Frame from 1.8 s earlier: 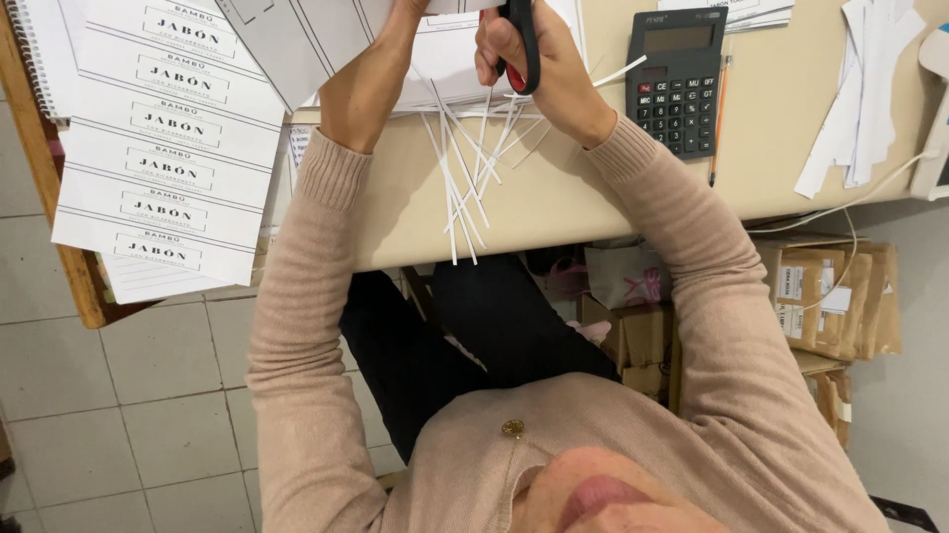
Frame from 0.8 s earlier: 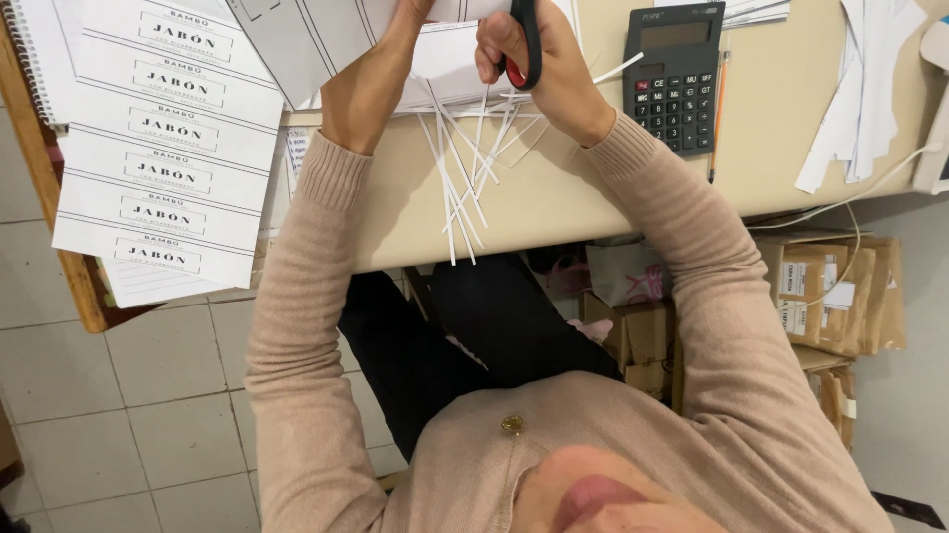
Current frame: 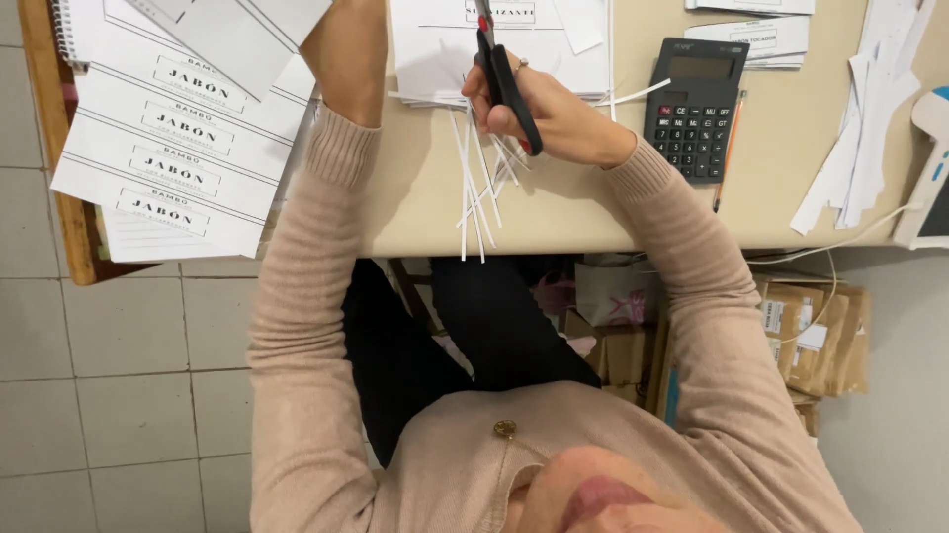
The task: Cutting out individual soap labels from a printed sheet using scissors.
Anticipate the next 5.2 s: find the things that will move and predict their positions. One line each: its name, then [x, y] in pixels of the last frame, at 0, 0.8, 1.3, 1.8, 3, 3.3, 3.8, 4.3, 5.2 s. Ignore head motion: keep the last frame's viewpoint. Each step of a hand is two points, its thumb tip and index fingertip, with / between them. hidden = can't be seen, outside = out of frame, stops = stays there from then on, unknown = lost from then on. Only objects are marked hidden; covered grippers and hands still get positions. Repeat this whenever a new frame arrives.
black and red scissors: [500, 74] [499, 72] [499, 71] [498, 68] [505, 52] [509, 53] [524, 48] [542, 50] [543, 50]
printed soap label sheet: [237, 30] [285, 41] [287, 40] [283, 40] [306, 35] [308, 35] [320, 22] [362, 26] [366, 23]
left hand: outside/[364, 23] [390, 16]/[397, 22] [387, 21]/[396, 18] [386, 21]/[392, 20] [406, 19]/[408, 21] [410, 26]/[422, 4] [385, 9]/[394, 29] [419, 22]/[424, 7] [421, 29]/[436, 3]
right hand: [493, 124]/[467, 93] [485, 109]/[475, 96] [487, 110]/[475, 96] [481, 105]/[482, 95] [486, 86]/[493, 82] [491, 85]/[497, 84] [499, 67]/[506, 68] [524, 52]/[513, 60] [521, 53]/[519, 65]

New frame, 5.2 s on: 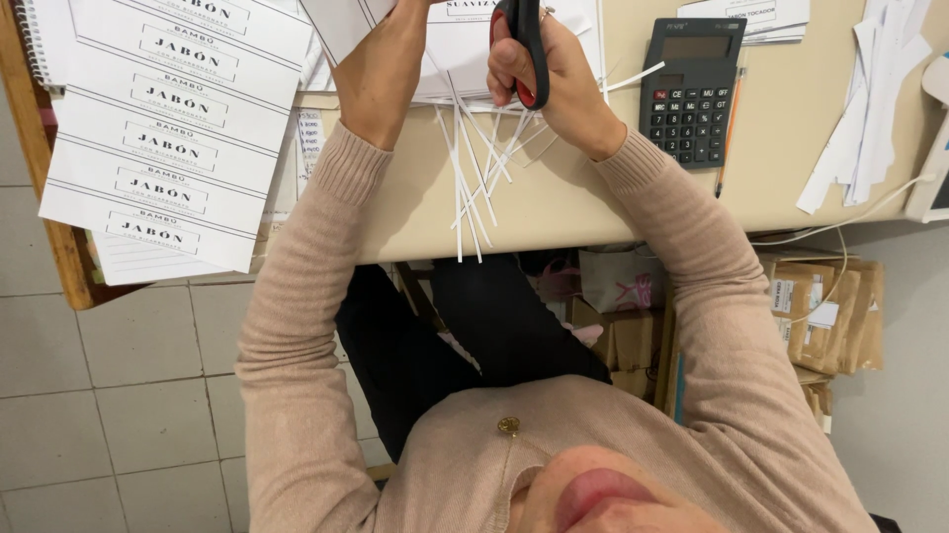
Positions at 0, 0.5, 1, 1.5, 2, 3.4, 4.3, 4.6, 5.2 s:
black and red scissors: [526, 40] [539, 46] [550, 43] [554, 47] [555, 49] [514, 35] [506, 48] [481, 71] [477, 63]
printed soap label sheet: [346, 21] [362, 25] [377, 26] [376, 27] [383, 29] [233, 19] [195, 37] [231, 45] [234, 50]
left hand: [403, 23]/outside [434, 23]/outside [440, 14]/outside [443, 20]/[458, 4] [433, 33]/outside outside/[335, 15] outside/[324, 16] outside/[352, 44] [364, 20]/[369, 21]
right hand: [504, 46]/[504, 57] [518, 44]/[511, 54] [530, 28]/[515, 35] [529, 30]/[524, 56] [534, 28]/[522, 41] [506, 51]/[528, 36] [484, 83]/[491, 47] [473, 127]/[472, 78] [475, 113]/[458, 68]

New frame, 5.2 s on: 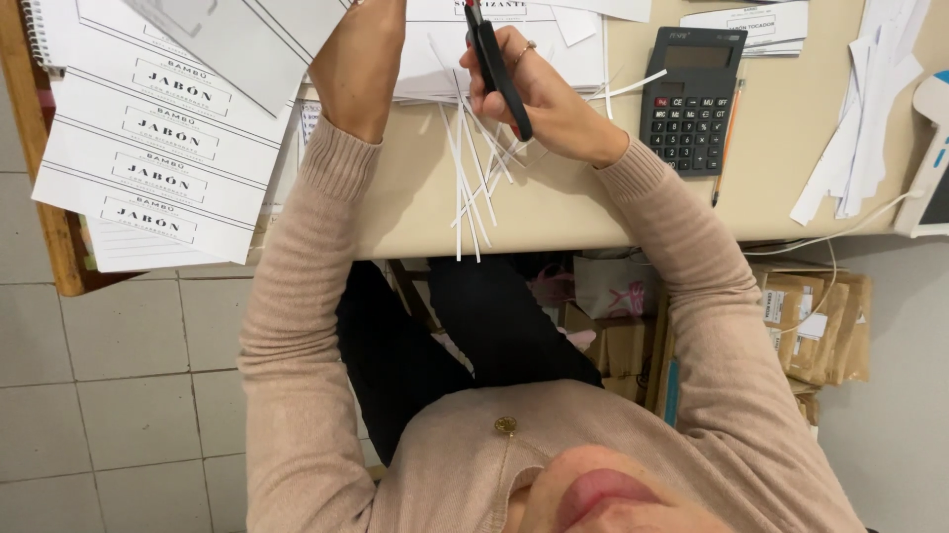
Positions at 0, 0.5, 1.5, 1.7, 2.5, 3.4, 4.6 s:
printed soap label sheet: [245, 37] [237, 36] [261, 38] stops
right hand: [489, 113]/[472, 68] [479, 117]/[472, 71] [478, 104]/[471, 72] [476, 104]/[470, 73] [475, 102]/[475, 81] [473, 101]/[477, 83] [471, 101]/[479, 93]

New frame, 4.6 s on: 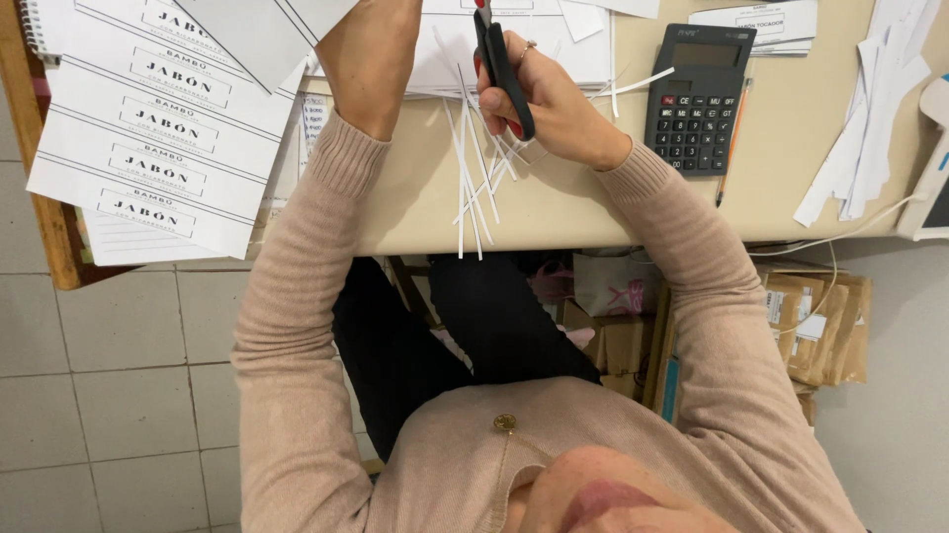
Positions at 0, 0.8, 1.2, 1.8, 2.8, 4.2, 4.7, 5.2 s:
black and red scissors: [498, 64] [516, 48] [516, 49] [529, 45] [546, 47] [551, 51] [565, 51] [562, 53]
printed soap label sheet: [270, 30] [316, 20] [317, 20] [344, 22] [369, 24] [379, 24] [395, 26] [395, 26]
left hand: [393, 3]/[391, 18] [386, 13]/[383, 25] [387, 14]/[384, 20] [406, 15]/[405, 17] [437, 16]/[424, 28] [452, 27]/outside [475, 25]/[495, 15] [473, 17]/[494, 22]
right hand: [481, 96]/[489, 88] [501, 82]/[496, 63] [503, 82]/[499, 69] [510, 58]/[504, 53] [529, 48]/[518, 47] [532, 43]/[525, 49] [549, 34]/[530, 37] [544, 31]/[529, 39]

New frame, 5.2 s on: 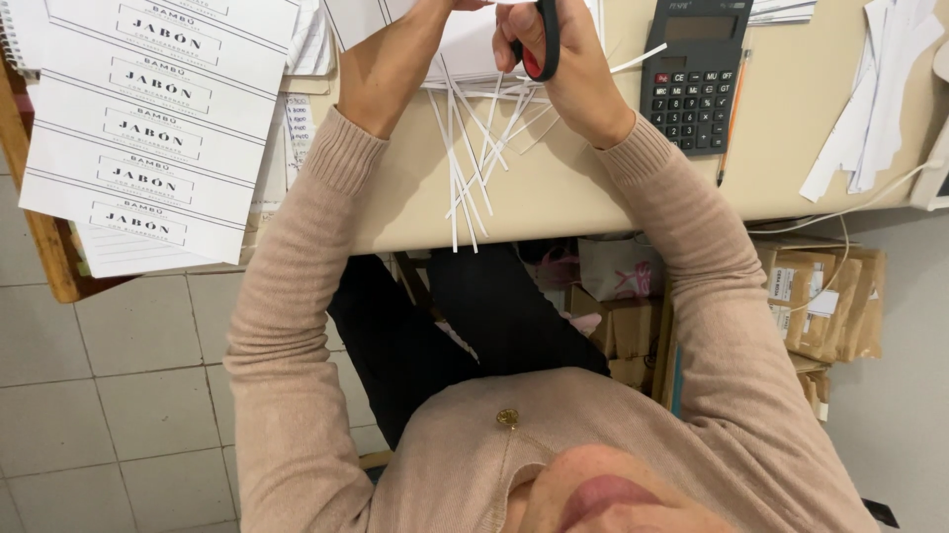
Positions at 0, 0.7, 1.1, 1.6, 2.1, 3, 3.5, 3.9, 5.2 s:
black and red scissors: [541, 31] [541, 23] [475, 65] [489, 52] [490, 50] [489, 47] [490, 44] stops
printed soap label sheet: [368, 18] [320, 15] [258, 26] [307, 19] [311, 18] [317, 16] [316, 16] [313, 18] hidden
left hand: [447, 1]/[471, 3] [399, 8]/[408, 4] [378, 4]/[377, 5] [376, 2]/[374, 4] outside/[379, 1] [384, 4]/[380, 10] [381, 2]/[378, 9] outside/[379, 3] unknown
right hand: [519, 9]/[507, 19] [522, 7]/[514, 23] [481, 116]/[438, 77] [488, 96]/[454, 59] [488, 96]/[457, 59] [487, 93]/[459, 59] [477, 74]/[474, 69] stops

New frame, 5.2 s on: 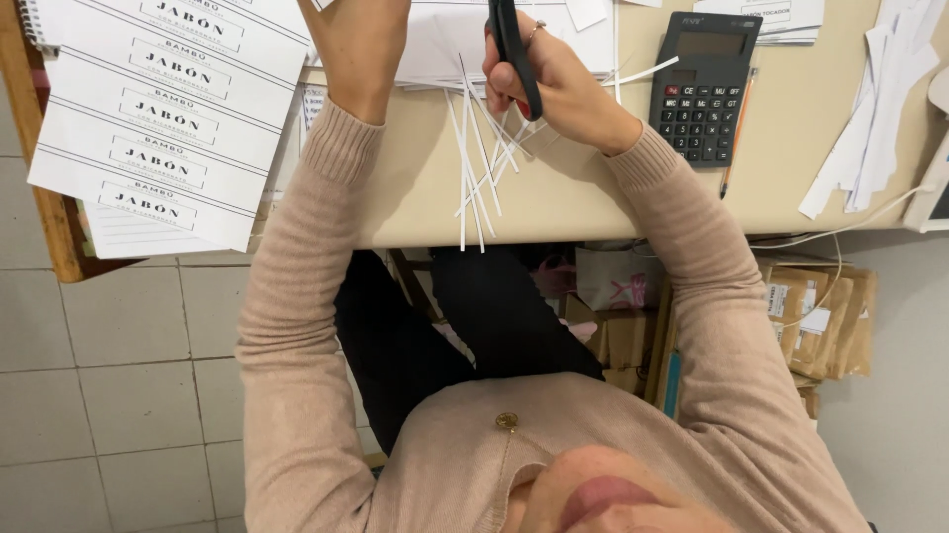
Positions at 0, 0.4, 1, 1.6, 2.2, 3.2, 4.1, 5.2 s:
black and red scissors: [510, 44] [516, 46] [515, 50] [535, 48] [542, 48] [540, 45] [549, 49] [554, 49]
printed soap label sheet: hidden hidden hidden [372, 10] [382, 14] [385, 9] [407, 15] [446, 18]
right hand: [494, 76]/[494, 67] [498, 70]/[493, 58] [504, 83]/[486, 58] [529, 66]/[503, 49] [533, 62]/[512, 53] [521, 48]/[514, 55] [529, 39]/[519, 44] [526, 37]/[524, 37]

